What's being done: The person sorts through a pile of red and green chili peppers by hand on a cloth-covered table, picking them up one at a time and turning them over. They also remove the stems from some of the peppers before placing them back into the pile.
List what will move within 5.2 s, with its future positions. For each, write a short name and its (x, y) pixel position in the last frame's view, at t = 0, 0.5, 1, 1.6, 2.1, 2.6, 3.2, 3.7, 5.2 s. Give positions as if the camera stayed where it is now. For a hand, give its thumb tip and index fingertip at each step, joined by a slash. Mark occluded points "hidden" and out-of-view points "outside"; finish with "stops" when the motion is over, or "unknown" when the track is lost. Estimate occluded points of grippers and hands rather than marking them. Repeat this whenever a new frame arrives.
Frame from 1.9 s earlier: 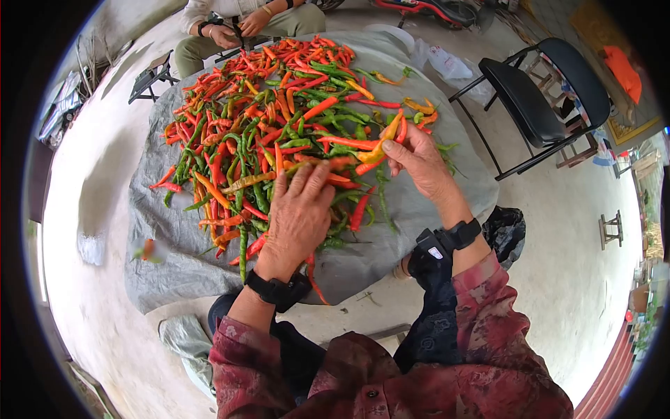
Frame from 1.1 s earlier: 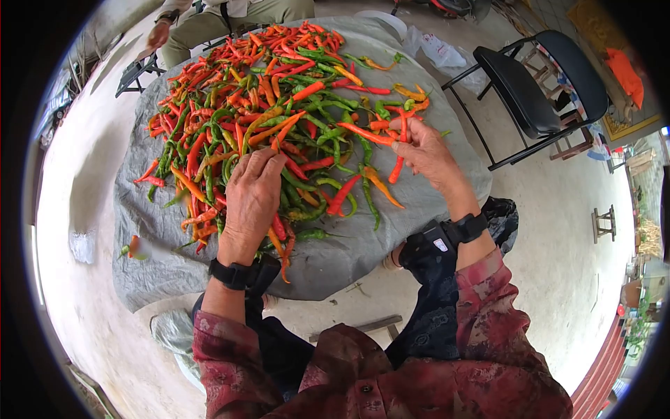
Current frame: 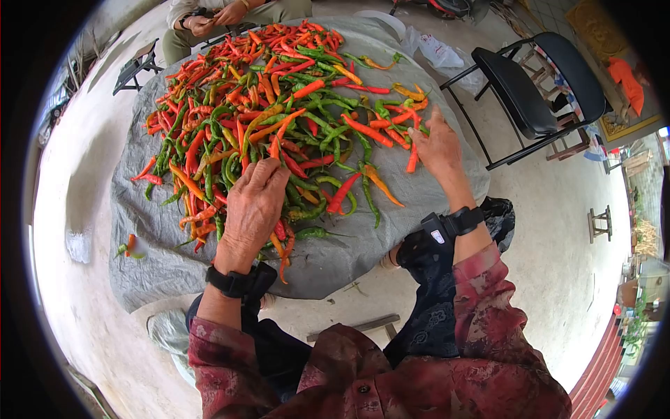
left hand: (280, 183)/(283, 173) (283, 190)/(287, 178) (284, 198)/(287, 185) (282, 206)/(285, 191) (278, 218)/(278, 200) (280, 220)/(282, 202) (287, 217)/(291, 201) (281, 225)/(287, 207) (289, 212)/(291, 197)
right hand: (414, 126)/(426, 120) (357, 135)/(346, 113) (398, 119)/(396, 106) (364, 119)/(368, 101) (322, 139)/(320, 111) (386, 114)/(388, 105) (379, 122)/(381, 107) (344, 134)/(350, 128) (351, 152)/(353, 142)

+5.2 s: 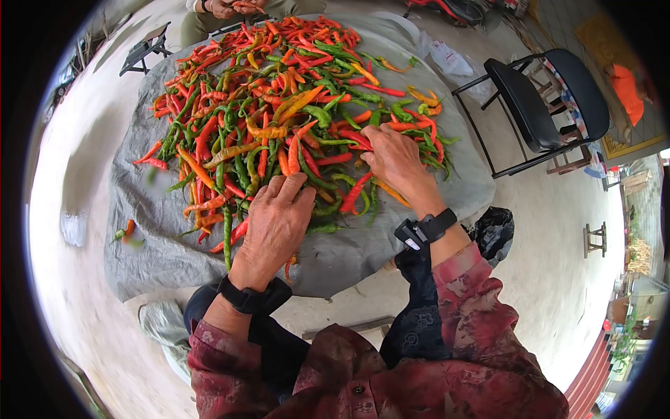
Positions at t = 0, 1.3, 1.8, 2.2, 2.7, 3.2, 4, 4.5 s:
long orange-red chili pepper: hidden (382, 155) (366, 148) (394, 148) (427, 149) hidden hidden hidden
left hand: (303, 207)/(307, 192) (305, 199)/(304, 192) (308, 201)/(308, 196) (305, 208)/(304, 201) (316, 204)/(315, 197) stops
right hand: (368, 151)/(370, 142) (416, 143)/(419, 137) (372, 150)/(374, 139) (377, 136)/(386, 137) (429, 125)/(435, 129) (434, 128)/(441, 120) (425, 140)/(432, 124) (432, 145)/(435, 129)

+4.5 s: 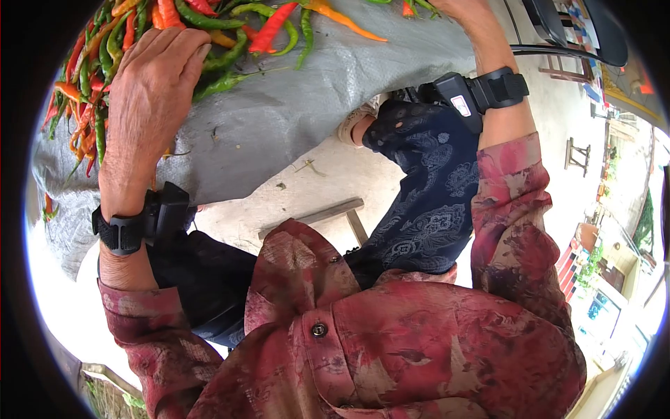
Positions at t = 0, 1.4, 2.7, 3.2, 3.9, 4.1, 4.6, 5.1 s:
left hand: (199, 47)/(198, 37) (539, 196)/(570, 146) (497, 105)/(564, 142) (492, 104)/(565, 118) (418, 150)/(414, 145) (414, 167)/(396, 144) (404, 203)/(411, 191) (167, 81)/(180, 71)

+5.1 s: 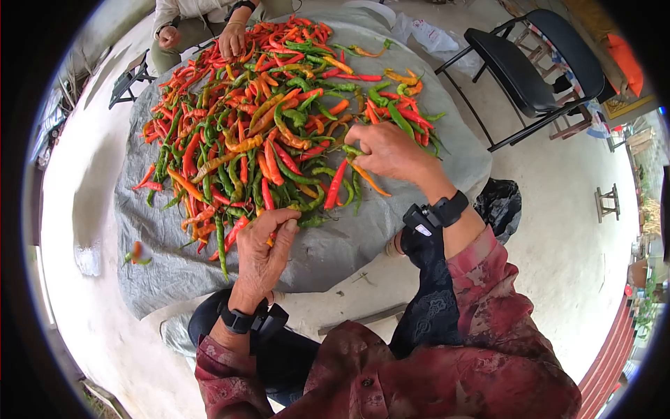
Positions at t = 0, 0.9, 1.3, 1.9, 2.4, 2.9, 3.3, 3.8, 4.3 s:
yellow-orange chili pepper: (368, 179) (368, 179) (368, 179) (368, 179) (368, 179) (368, 179) (368, 179) (379, 140) (389, 101)
left hand: (290, 219)/(294, 214) (309, 228)/(310, 219) (293, 231)/(295, 220) (323, 233)/(323, 225) (312, 239)/(312, 229) (327, 240)/(330, 229) (326, 233)/(330, 224) (302, 237)/(305, 226) (312, 234)/(316, 225)
right hand: (362, 158)/(353, 140) (309, 151)/(309, 135) (328, 115)/(333, 116) (374, 108)/(373, 102) (351, 136)/(349, 124) (403, 102)/(400, 94) (393, 102)/(395, 93) (338, 140)/(342, 131) (389, 102)/(391, 95)

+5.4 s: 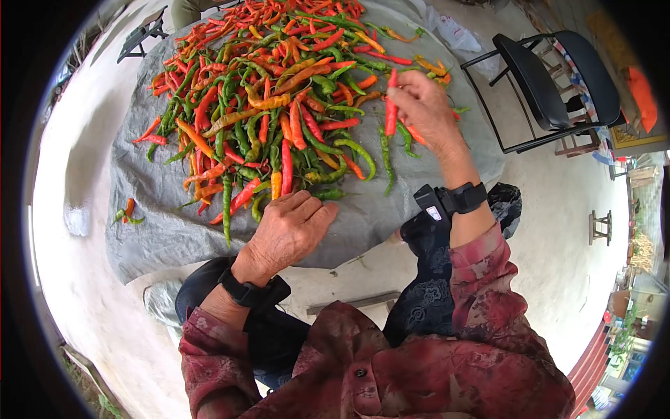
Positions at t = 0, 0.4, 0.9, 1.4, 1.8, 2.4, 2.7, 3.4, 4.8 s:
bright red chili pepper: (392, 102) (427, 98) (427, 97) (427, 97) (427, 97) (413, 60) (466, 72) (391, 116) (390, 90)
orange chili pepper: hidden hidden hidden hidden hidden hidden (424, 77) (364, 142) (339, 124)
brownish-orange chili pepper: hidden hidden hidden hidden hidden hidden (436, 94) (383, 161) (407, 99)
left hand: (320, 221)/(328, 209) (336, 220)/(347, 210) (336, 221)/(348, 208) (339, 233)/(347, 219) (331, 232)/(340, 219) (333, 215)/(343, 201) (338, 209)/(353, 195) (359, 165)/(349, 130) (351, 164)/(345, 143)
right hand: (389, 92)/(389, 86) (444, 87)/(451, 79) (386, 132)/(400, 132) (371, 98)/(366, 79) (365, 105)/(351, 80) (415, 71)/(423, 56) (453, 67)/(446, 59) (373, 135)/(359, 125) (334, 151)/(342, 138)

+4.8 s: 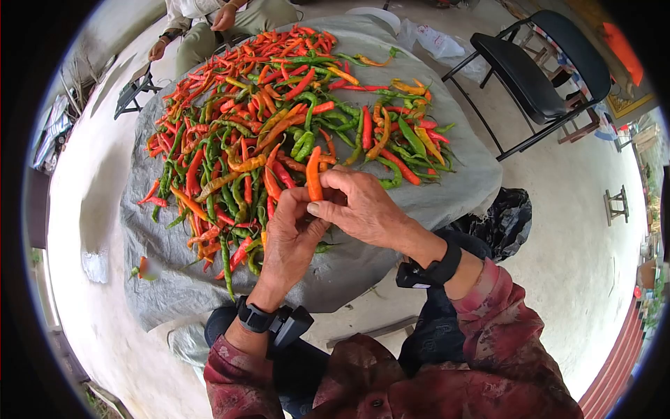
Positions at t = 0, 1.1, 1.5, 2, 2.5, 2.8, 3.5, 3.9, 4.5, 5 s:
orange chili pepper: (314, 175) (274, 160) (274, 160) (274, 160) (274, 160) (274, 160) hidden hidden hidden hidden
handful of mixed chili peppers: hidden hidden hidden (317, 174) (317, 174) (300, 172) (356, 151) (348, 153) (377, 139) (363, 146)
left hand: (328, 216)/(320, 195) (269, 236)/(260, 214) (251, 222)/(248, 194) (277, 213)/(273, 182) (312, 234)/(318, 213) (284, 216)/(286, 207) (339, 206)/(322, 167) (340, 183)/(339, 177) (349, 205)/(347, 203) (353, 248)/(355, 242)
right hand: (308, 207)/(318, 191) (306, 225)/(299, 198) (326, 175)/(315, 153) (395, 123)/(399, 103) (326, 173)/(301, 139) (320, 173)/(302, 142) (364, 138)/(347, 121) (356, 170)/(349, 125) (401, 121)/(404, 79) (377, 159)/(369, 135)

